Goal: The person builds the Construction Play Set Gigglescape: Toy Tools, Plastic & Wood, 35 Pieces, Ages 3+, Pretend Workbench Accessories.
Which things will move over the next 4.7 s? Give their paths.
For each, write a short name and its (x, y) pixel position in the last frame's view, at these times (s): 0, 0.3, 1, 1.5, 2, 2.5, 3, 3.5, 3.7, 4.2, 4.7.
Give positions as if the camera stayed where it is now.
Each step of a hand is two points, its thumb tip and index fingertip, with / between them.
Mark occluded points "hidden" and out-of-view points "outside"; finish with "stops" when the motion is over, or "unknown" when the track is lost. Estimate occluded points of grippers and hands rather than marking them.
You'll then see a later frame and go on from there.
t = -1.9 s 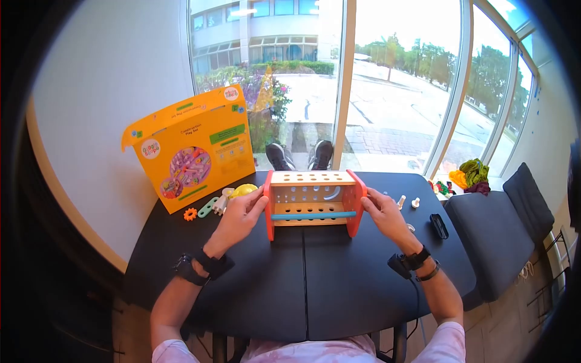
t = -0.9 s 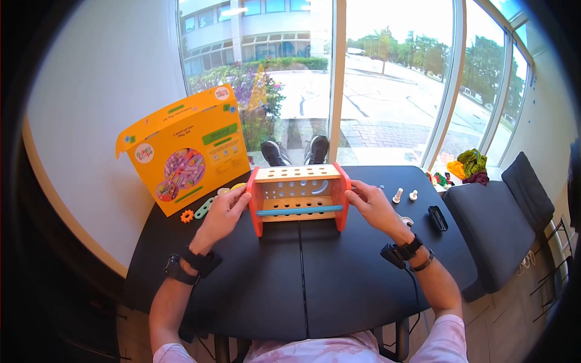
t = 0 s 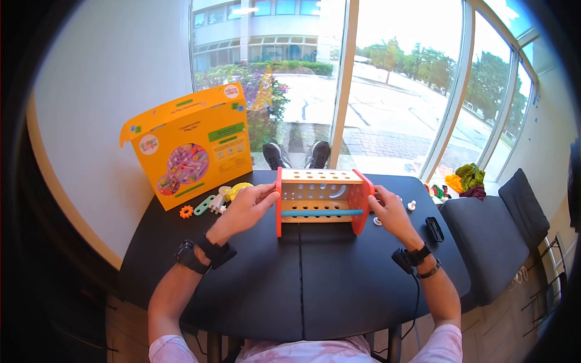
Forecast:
toy wrench: (399, 222) (399, 222) (399, 222) (399, 222) (399, 222) (399, 222) (387, 218) (403, 212) (402, 204) (340, 220) (314, 221)
white plastic nut: (237, 210) (237, 210) (237, 210) (237, 210) (237, 210) (237, 210) (237, 210) (244, 206) (247, 204) (279, 218) (295, 225)
left hand: (278, 196)/(280, 186) (258, 188)/(251, 168) (225, 190)/(213, 169) (214, 192)/(205, 175) (209, 202)/(204, 188) (223, 218)/(227, 201) (236, 217)/(236, 205) (240, 214)/(241, 210) (247, 204)/(248, 202) (272, 216)/(279, 212) (287, 224)/(295, 220)
right hand: (369, 197)/(368, 191) (389, 190)/(389, 182) (400, 205)/(400, 197) (394, 211)/(392, 202) (393, 214)/(391, 206) (394, 215)/(391, 208) (392, 228)/(396, 223) (406, 212)/(403, 211) (403, 209)/(402, 208) (349, 227)/(343, 214) (329, 233)/(320, 216)

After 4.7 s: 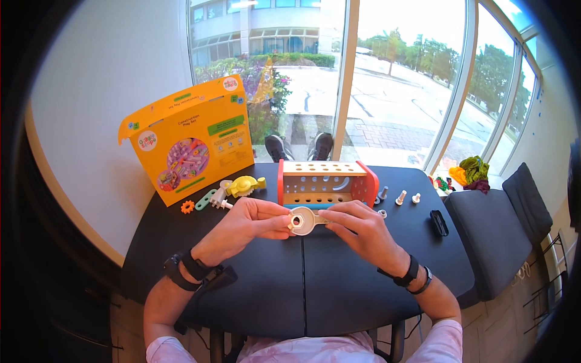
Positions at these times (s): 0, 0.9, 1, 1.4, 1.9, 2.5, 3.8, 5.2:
toy wrench: (315, 220) (298, 248) (301, 250) (301, 241) (295, 220) (303, 216) stops
white plastic nut: (297, 221) (290, 225) (294, 229) (297, 223) (294, 202) (300, 196) hidden hidden
white plastic bolt: (226, 205) (226, 205) (226, 205) (228, 204) (261, 194) (278, 193) (286, 194) (286, 194)
left hand: (289, 219)/(297, 215) (247, 176)/(252, 192) (240, 175)/(240, 183) (225, 204)/(227, 198) (259, 199)/(258, 190) (273, 198)/(274, 189) (284, 198)/(285, 191) (286, 196)/(284, 184)
right hand: (332, 228)/(323, 211) (306, 256)/(293, 249) (309, 257)/(297, 251) (307, 250)/(298, 242) (297, 225)/(295, 218) (305, 219)/(301, 216) (301, 215)/(296, 215) (301, 213)/(297, 218)

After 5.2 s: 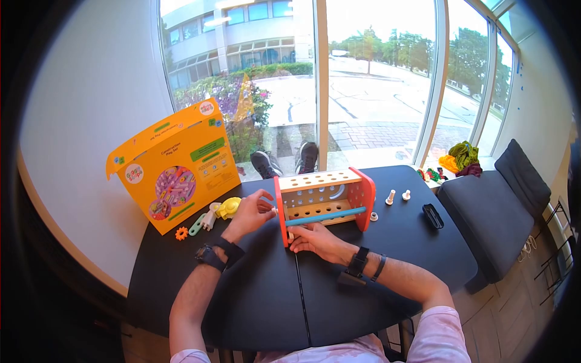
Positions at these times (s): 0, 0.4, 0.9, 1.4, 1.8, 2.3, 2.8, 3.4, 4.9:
wooden toy toolbox with red ends: (323, 202) (323, 202) (323, 202) (323, 202) (323, 202) (323, 202) (323, 202) (323, 202) (309, 206)
toy wrench: (290, 232) (290, 232) (290, 233) (288, 233) (289, 231) (288, 231) (287, 231) (289, 233) (371, 181)
left hand: (275, 212)/(271, 200) (273, 210)/(273, 214) (272, 211)/(274, 208) (272, 209)/(273, 203) (271, 212)/(271, 204) (271, 203)/(271, 196) (274, 214)/(275, 209) (273, 214)/(274, 209) (262, 196)/(262, 186)

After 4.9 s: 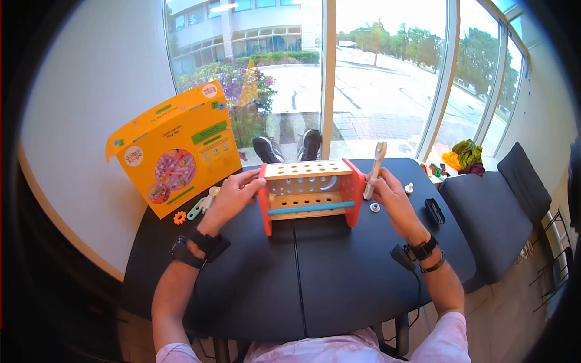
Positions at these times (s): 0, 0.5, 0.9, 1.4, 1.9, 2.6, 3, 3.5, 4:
wooden toy toolbox with red ends: (310, 193) (296, 196) (296, 197) (292, 194) stops
toy wrench: (375, 171) (383, 161) (396, 173) (369, 180) (356, 162) (287, 158) (268, 156) (288, 176) (302, 183)
gray plastic nut: hidden (365, 194) (365, 194) (365, 194) (365, 194) (365, 194) (362, 181) (357, 161) (333, 174)
left hand: (263, 180)/(263, 171) (246, 185)/(252, 175) (247, 186)/(250, 177) (234, 169)/(228, 157) (290, 197)/(295, 178) (284, 186)/(289, 168) (267, 177)/(266, 150) (273, 190)/(279, 170) (286, 195)/(294, 179)
right hand: (374, 178)/(366, 181) (382, 173)/(377, 172) (395, 178)/(394, 180) (366, 191)/(374, 186) (355, 173)/(352, 168) (361, 184)/(361, 184) (366, 198)/(366, 198) (362, 166)/(360, 162) (343, 176)/(339, 168)

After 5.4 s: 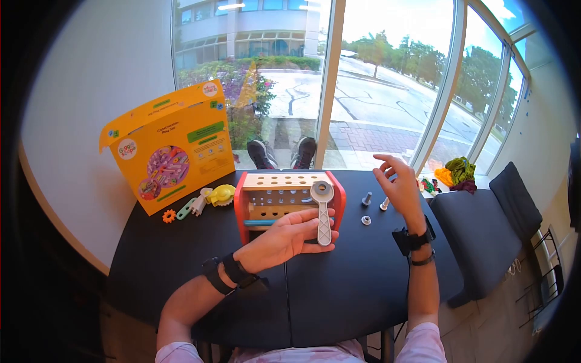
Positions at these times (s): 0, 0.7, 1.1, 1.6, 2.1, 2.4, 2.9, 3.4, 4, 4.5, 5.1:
toy wrench: (323, 213) (318, 220) (312, 213) (306, 206) stops
gray plastic nut: (322, 189) (317, 201) (309, 196) (304, 192) (304, 192) (303, 193) hidden hidden hidden hidden hidden
gray plastic bolt: (367, 199) (354, 183) (346, 173) (301, 167) (301, 173) stops
left hand: (319, 219)/(335, 214) (316, 223)/(327, 217) (308, 217)/(318, 212) (301, 205)/(310, 202) (299, 205)/(309, 203) (298, 204)/(309, 203) (297, 200)/(306, 194) stops
right hand: (376, 172)/(375, 159) (369, 202)/(364, 198) (343, 162)/(346, 159) (297, 160)/(307, 156) (298, 167)/(304, 162) (298, 170)/(301, 165) (300, 170)/(301, 166) (302, 171)/(299, 167) (290, 170)/(306, 171) stops

